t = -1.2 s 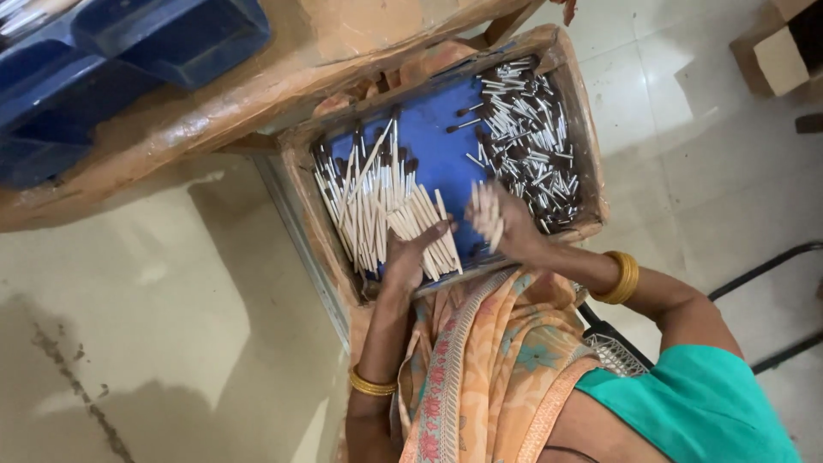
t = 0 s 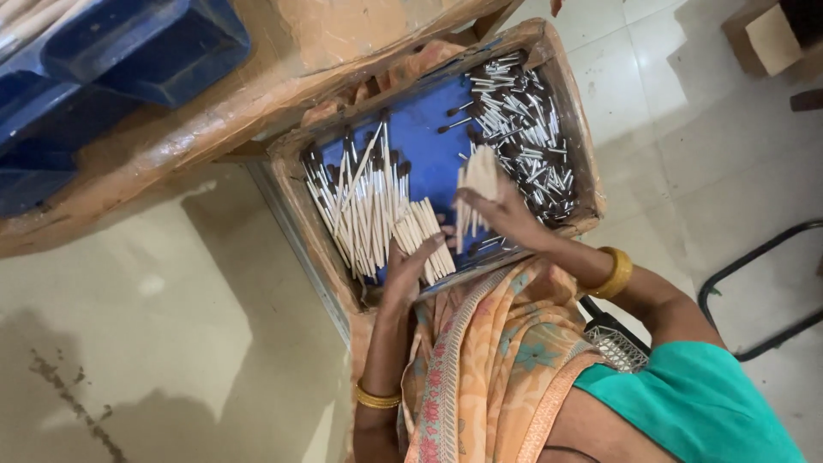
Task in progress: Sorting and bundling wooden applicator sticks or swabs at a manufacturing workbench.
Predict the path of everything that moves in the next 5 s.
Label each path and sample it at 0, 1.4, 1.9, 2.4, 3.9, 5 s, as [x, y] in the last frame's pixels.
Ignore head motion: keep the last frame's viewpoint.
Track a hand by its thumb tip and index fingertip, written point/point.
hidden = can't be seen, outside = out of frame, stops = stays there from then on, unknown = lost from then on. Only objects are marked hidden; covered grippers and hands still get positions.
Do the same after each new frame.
bundle of plain wooden sticks: [477, 186] [476, 193] [466, 203] [473, 188] [461, 208] [458, 208]
left hand: [440, 236]/[425, 219] [434, 229]/[432, 215] [427, 225]/[424, 209] [431, 228]/[399, 224] [444, 247]/[433, 210] [449, 247]/[444, 220]
right hand: [464, 197]/[461, 196] [463, 205]/[463, 193] [453, 220]/[457, 210] [453, 217]/[448, 202] [449, 226]/[445, 211] [446, 229]/[444, 210]

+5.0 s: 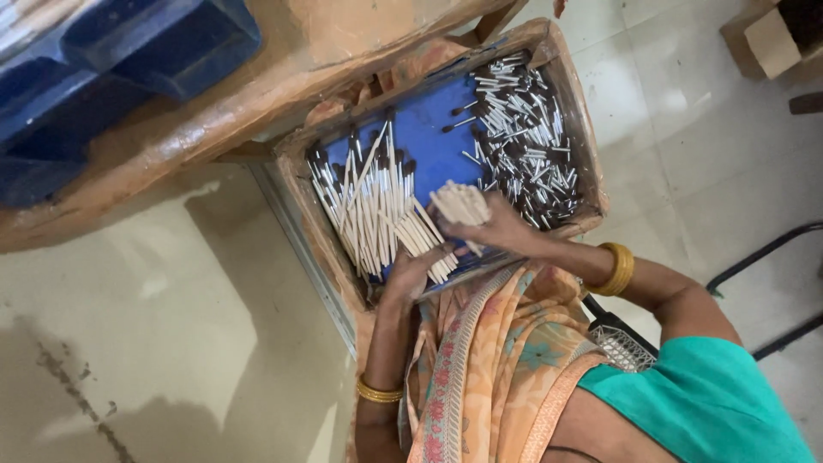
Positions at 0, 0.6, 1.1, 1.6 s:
bundle of plain wooden sticks: [462, 208] [475, 218] [469, 205] [482, 196]
left hand: [453, 247]/[448, 221] [435, 244]/[437, 212] [447, 245]/[445, 214] [436, 240]/[436, 208]
right hand: [450, 230]/[448, 211] [466, 241]/[460, 215] [448, 231]/[446, 212] [471, 222]/[469, 192]

